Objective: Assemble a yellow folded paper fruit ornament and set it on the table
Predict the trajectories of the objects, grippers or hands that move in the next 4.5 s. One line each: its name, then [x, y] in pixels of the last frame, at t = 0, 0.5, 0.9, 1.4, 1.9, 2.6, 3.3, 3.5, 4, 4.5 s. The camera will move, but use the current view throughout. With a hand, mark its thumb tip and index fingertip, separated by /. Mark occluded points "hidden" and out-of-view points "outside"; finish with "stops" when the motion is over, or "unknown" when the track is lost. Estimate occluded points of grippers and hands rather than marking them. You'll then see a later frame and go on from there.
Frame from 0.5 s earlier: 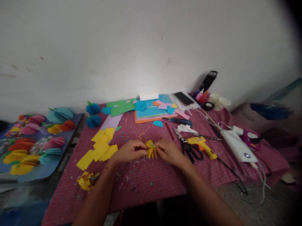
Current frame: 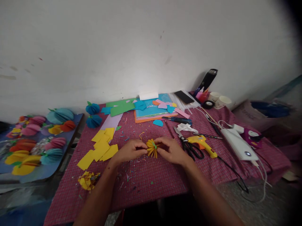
yellow folded paper fruit ornament with green stem: [152, 148] [154, 148] [153, 148] [152, 148] [153, 148] [154, 149] [154, 148] [153, 144] stops
left hand: [148, 151]/[148, 153] [147, 151]/[148, 154] [147, 151]/[147, 154] [147, 150]/[147, 153] [147, 150]/[148, 153] [147, 150]/[146, 153] [148, 149]/[146, 153] [146, 145]/[145, 149] stops
right hand: [158, 150]/[153, 145] [156, 158]/[154, 146] [157, 151]/[155, 148] [157, 148]/[156, 150] [158, 149]/[156, 149] [165, 148]/[159, 139] [163, 146]/[158, 144] [165, 138]/[163, 135] [156, 149]/[157, 144] [155, 145]/[155, 147]

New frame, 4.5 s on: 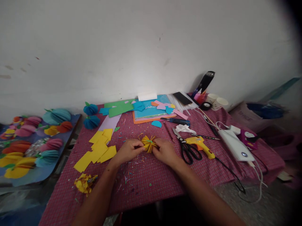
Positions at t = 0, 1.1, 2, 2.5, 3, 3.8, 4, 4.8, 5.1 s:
right hand: [154, 146]/[154, 149] [156, 141]/[153, 135] [154, 151]/[158, 151] [155, 146]/[156, 152] [154, 146]/[156, 152] [155, 147]/[154, 149] [154, 146]/[154, 151] [153, 145]/[158, 151] [153, 146]/[157, 151]

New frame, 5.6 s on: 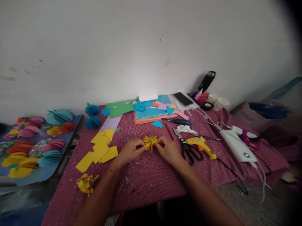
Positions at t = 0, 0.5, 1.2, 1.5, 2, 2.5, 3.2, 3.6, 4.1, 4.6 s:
right hand: [156, 143]/[158, 145] [155, 148]/[154, 150] [152, 148]/[157, 153] [152, 149]/[157, 153] [155, 146]/[159, 151] [154, 154]/[154, 151] [151, 156]/[154, 154] [154, 151]/[156, 155] [152, 149]/[157, 153] [150, 151]/[154, 154]

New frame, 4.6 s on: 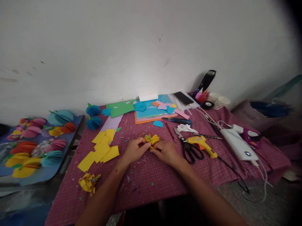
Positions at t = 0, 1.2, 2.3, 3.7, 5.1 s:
right hand: [151, 150]/[155, 153] [156, 144]/[159, 148] [155, 145]/[154, 138] [153, 148]/[155, 147] [155, 148]/[154, 147]

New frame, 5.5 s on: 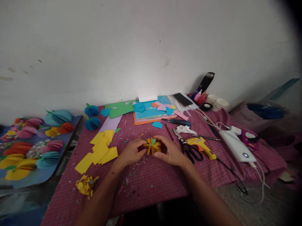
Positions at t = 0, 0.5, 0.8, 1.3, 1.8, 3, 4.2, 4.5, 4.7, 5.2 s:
yellow folded paper fruit ornament with green stem: [152, 146] [153, 146] [152, 147] [151, 148] [152, 149] [151, 146] [145, 143] [147, 143] stops
left hand: [146, 149]/[149, 149] [143, 145]/[149, 141] [144, 146]/[148, 145] [145, 144]/[145, 148] [147, 145]/[151, 145] [142, 145]/[143, 147] [141, 140]/[144, 138] [141, 139]/[144, 141] [140, 140]/[141, 136] [138, 143]/[137, 144]
right hand: [155, 154]/[155, 139] [162, 143]/[160, 142] [160, 146]/[160, 147] [158, 144]/[157, 147] [159, 144]/[156, 141] [154, 142]/[154, 142] [150, 146]/[152, 148] [154, 137]/[152, 138] [154, 139]/[152, 137] [157, 137]/[156, 137]

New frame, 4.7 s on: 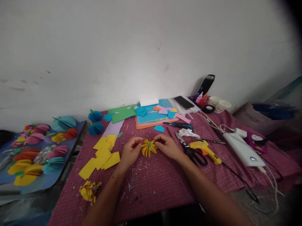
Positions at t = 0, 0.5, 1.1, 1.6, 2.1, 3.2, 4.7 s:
left hand: [142, 144]/[143, 141] [140, 148]/[139, 149] [142, 149]/[144, 151] [141, 151]/[142, 153] [141, 151]/[141, 153] [142, 149]/[143, 153] [143, 144]/[144, 147]
right hand: [156, 143]/[154, 142] [159, 141]/[158, 141] [157, 147]/[159, 148] [153, 155]/[159, 152] [153, 152]/[158, 151] [153, 149]/[149, 140] [153, 150]/[148, 146]

